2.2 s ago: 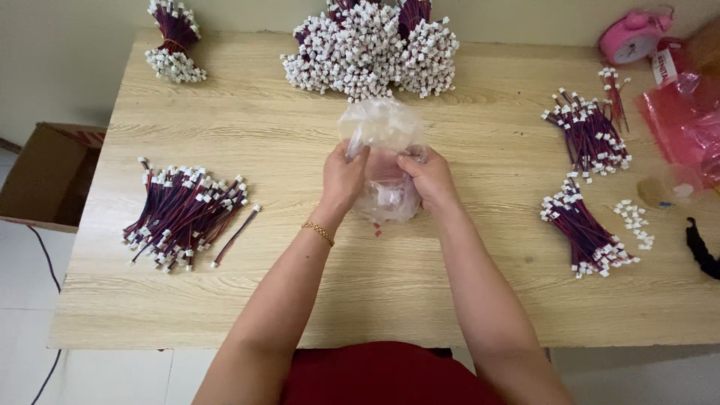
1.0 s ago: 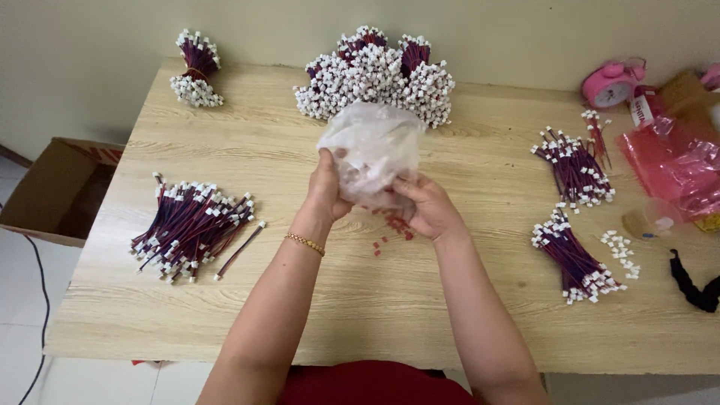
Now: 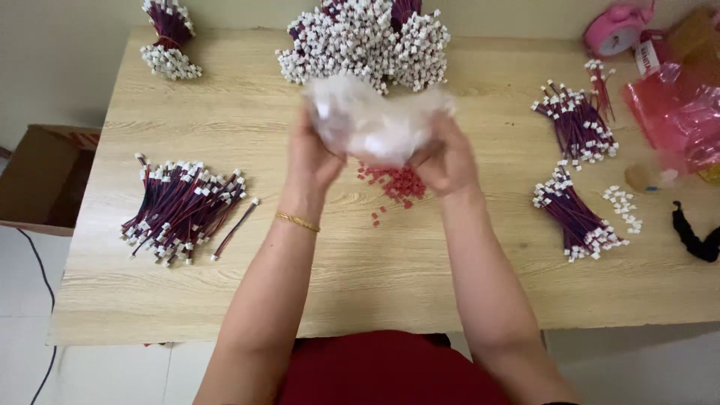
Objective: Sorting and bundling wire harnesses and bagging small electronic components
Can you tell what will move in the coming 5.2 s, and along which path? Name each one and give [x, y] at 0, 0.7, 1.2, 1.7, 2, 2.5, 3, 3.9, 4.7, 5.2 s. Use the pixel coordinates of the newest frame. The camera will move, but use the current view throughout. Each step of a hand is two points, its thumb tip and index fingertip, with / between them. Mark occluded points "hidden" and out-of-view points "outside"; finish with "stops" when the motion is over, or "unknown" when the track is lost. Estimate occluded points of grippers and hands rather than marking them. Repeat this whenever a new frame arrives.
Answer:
clear plastic bag: [377, 121] [411, 149] [339, 161] [313, 228] [257, 295] outside [9, 209] hidden hidden hidden
pile of small red clips: [397, 182] [397, 182] [397, 182] [397, 182] [397, 182] [397, 182] [397, 182] [387, 164] [382, 169] [393, 169]
loose pile of red and blue wire harnesses: [182, 209] [182, 209] [182, 209] [182, 209] [182, 209] [182, 209] [182, 209] [182, 209] [194, 199] [214, 206]
left hand: [297, 102]/[310, 96] [359, 140]/[379, 135] [275, 157]/[276, 147] [320, 279]/[322, 229] [232, 333]/[243, 294] outside [17, 228]/outside [242, 253]/[231, 235] [187, 190]/[141, 183] [239, 232]/[202, 217]
right hand: [421, 104]/[410, 93] [462, 114]/[444, 96] [401, 146]/[408, 121] [300, 211]/[308, 182] [281, 289]/[268, 264] [352, 277]/[348, 257] [338, 302]/[331, 293] [373, 215]/[396, 176] [387, 191]/[398, 174] [378, 226]/[378, 210]

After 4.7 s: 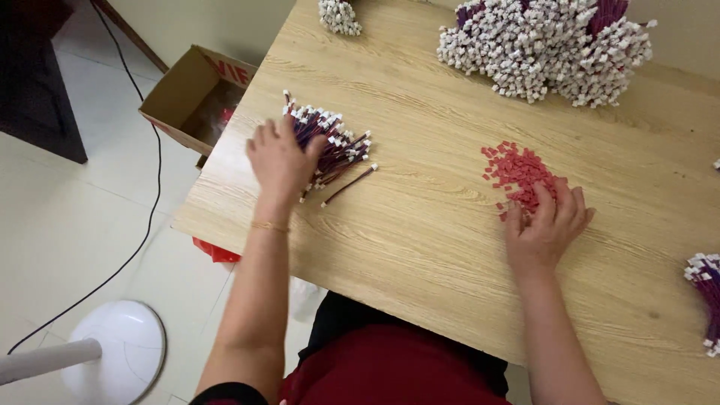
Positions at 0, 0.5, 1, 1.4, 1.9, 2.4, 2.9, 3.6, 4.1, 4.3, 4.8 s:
pile of small red clips: [521, 175] [535, 179] [541, 181] [549, 184] [559, 179] [574, 183] [581, 208] stops
loose pile of red and blue wire harnesses: [323, 146] [346, 157] [405, 162] [399, 163] [386, 163] [403, 168] stops
wire harness with white connectors: hidden hidden hidden hidden hidden hidden hidden [484, 243] [458, 261] [460, 251] [478, 217]
left hand: [327, 135]/[289, 116] [364, 189]/[328, 164] [416, 211]/[409, 167] [432, 151]/[435, 135] [437, 160]/[433, 152] [443, 159]/[440, 158] [451, 147]/[449, 149] [474, 226]/[473, 222] [445, 237]/[456, 224] [452, 233]/[454, 234] [449, 244]/[448, 236]
right hand: [517, 200]/[537, 186] [493, 232]/[502, 217] [471, 196]/[478, 176] [484, 171]/[495, 151] [513, 175]/[515, 161] [515, 187]/[505, 173] [503, 195]/[511, 187] [537, 262]/[535, 250] [508, 259]/[502, 250] [502, 267]/[503, 255] [482, 265]/[489, 251]

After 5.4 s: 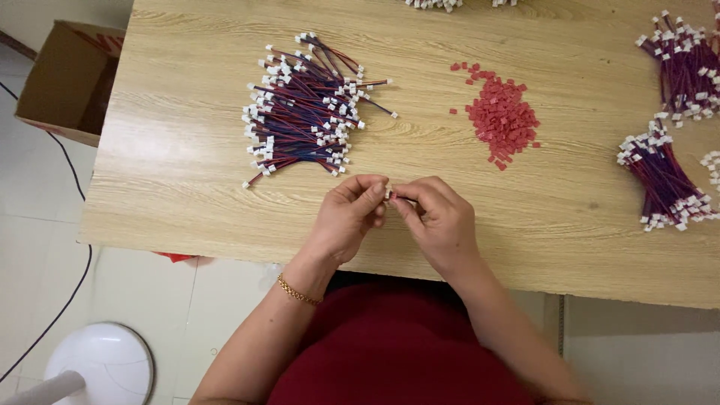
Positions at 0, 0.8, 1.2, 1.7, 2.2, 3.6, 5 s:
wire harness with white connectors: [409, 200] [432, 206] [427, 207] [439, 206] [478, 202] stops
wire harness with white connectors: hidden hidden hidden hidden hidden [314, 106] [415, 194]
left hand: [381, 186]/[386, 183] [386, 187]/[382, 176] [383, 187]/[380, 178] [395, 204]/[395, 192] [267, 148]/[265, 138] [287, 107]/[284, 99] [379, 174]/[379, 169]
right hand: [397, 198]/[393, 187] [392, 202]/[394, 190] [389, 201]/[389, 188] [394, 215]/[394, 204] [455, 124]/[457, 115] [430, 181]/[429, 175] [391, 190]/[389, 179]

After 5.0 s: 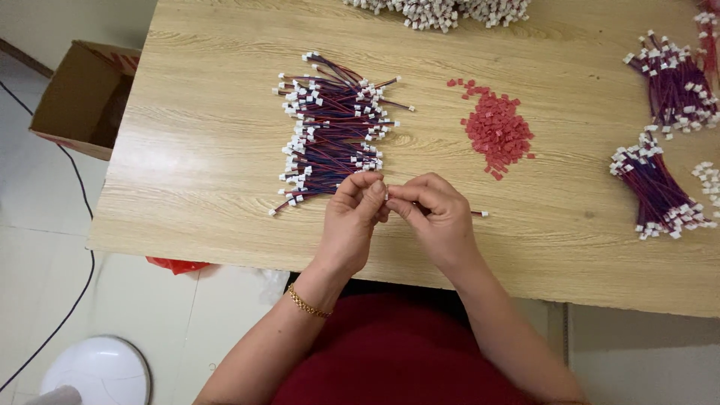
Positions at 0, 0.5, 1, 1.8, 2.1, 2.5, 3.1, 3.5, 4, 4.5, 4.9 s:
wire harness with white connectors: [414, 204] [415, 206] [422, 204] [448, 213] stops
wire harness with white connectors: hidden hidden hidden hidden [345, 113] [405, 112] [408, 142] [419, 160] [427, 178] [413, 197] [422, 205]
left hand: [379, 184]/[379, 179] [381, 188]/[379, 180] [390, 197]/[388, 186] [312, 139]/[307, 132] [299, 122]/[299, 120] [355, 166]/[356, 158] [370, 184]/[370, 170] [380, 183]/[378, 166] [383, 196]/[374, 170] [382, 197]/[374, 165] [389, 218]/[386, 179]
right hand: [390, 198]/[388, 188] [391, 203]/[389, 192] [402, 206]/[401, 196] [481, 149]/[480, 143] [482, 155]/[472, 145] [453, 166]/[455, 158] [460, 152]/[461, 149] [394, 198]/[392, 182] [387, 198]/[383, 192] [387, 198]/[383, 191] [393, 217]/[392, 210]

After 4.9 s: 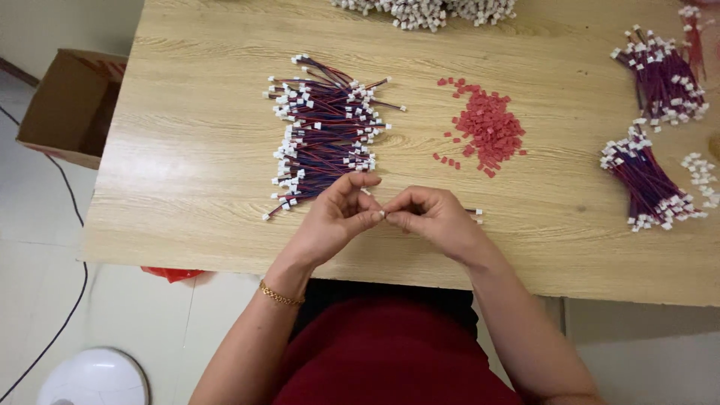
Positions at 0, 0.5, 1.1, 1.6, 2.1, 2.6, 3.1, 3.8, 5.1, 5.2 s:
wire harness with white connectors: hidden hidden hidden hidden [386, 146] [413, 179] [400, 188] [415, 192] [450, 191] [457, 178]
left hand: [382, 220]/[378, 181] [380, 200]/[379, 174] [326, 127]/[321, 119] [320, 121]/[314, 119] [345, 141]/[351, 143] [371, 160]/[366, 153] [375, 168]/[372, 153] [371, 167]/[367, 149] [388, 183]/[386, 163] [351, 154]/[351, 144]
right hand: [387, 219]/[385, 212] [415, 195]/[416, 187] [432, 153]/[438, 152] [437, 149]/[443, 151] [406, 169]/[404, 162] [387, 177]/[386, 164] [379, 179]/[379, 169] [381, 178]/[378, 167] [407, 195]/[407, 187] [431, 182]/[428, 176]

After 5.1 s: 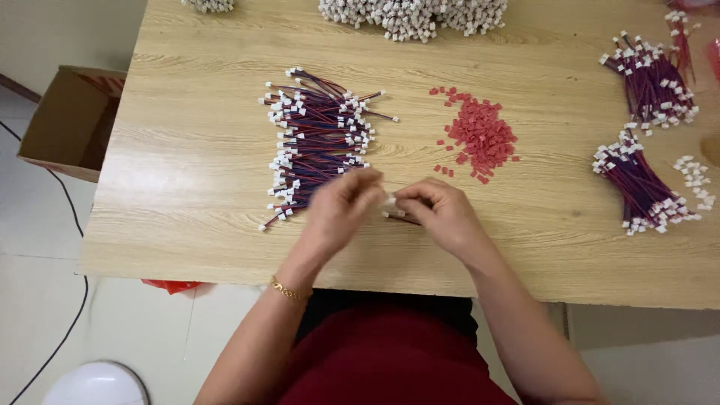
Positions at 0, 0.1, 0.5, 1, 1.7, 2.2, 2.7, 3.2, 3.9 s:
wire harness with white connectors: [419, 202] [431, 189] [458, 195] stops
wire harness with white connectors: hidden hidden hidden [309, 136] [394, 181] [405, 184] [405, 186] [408, 193] [418, 214]
left hand: [378, 192]/[376, 173] [342, 164]/[341, 155] [286, 154]/[281, 145] [286, 141]/[281, 134] [369, 180]/[361, 159] [371, 183]/[363, 161] [373, 184]/[365, 159] [376, 189]/[368, 161] [393, 215]/[397, 193]
right hand: [398, 204]/[398, 196] [422, 190]/[419, 185] [438, 147]/[441, 144] [442, 135]/[444, 128] [374, 181]/[374, 174] [377, 186]/[380, 176] [378, 189]/[379, 180] [382, 192]/[380, 186] [405, 213]/[403, 209]

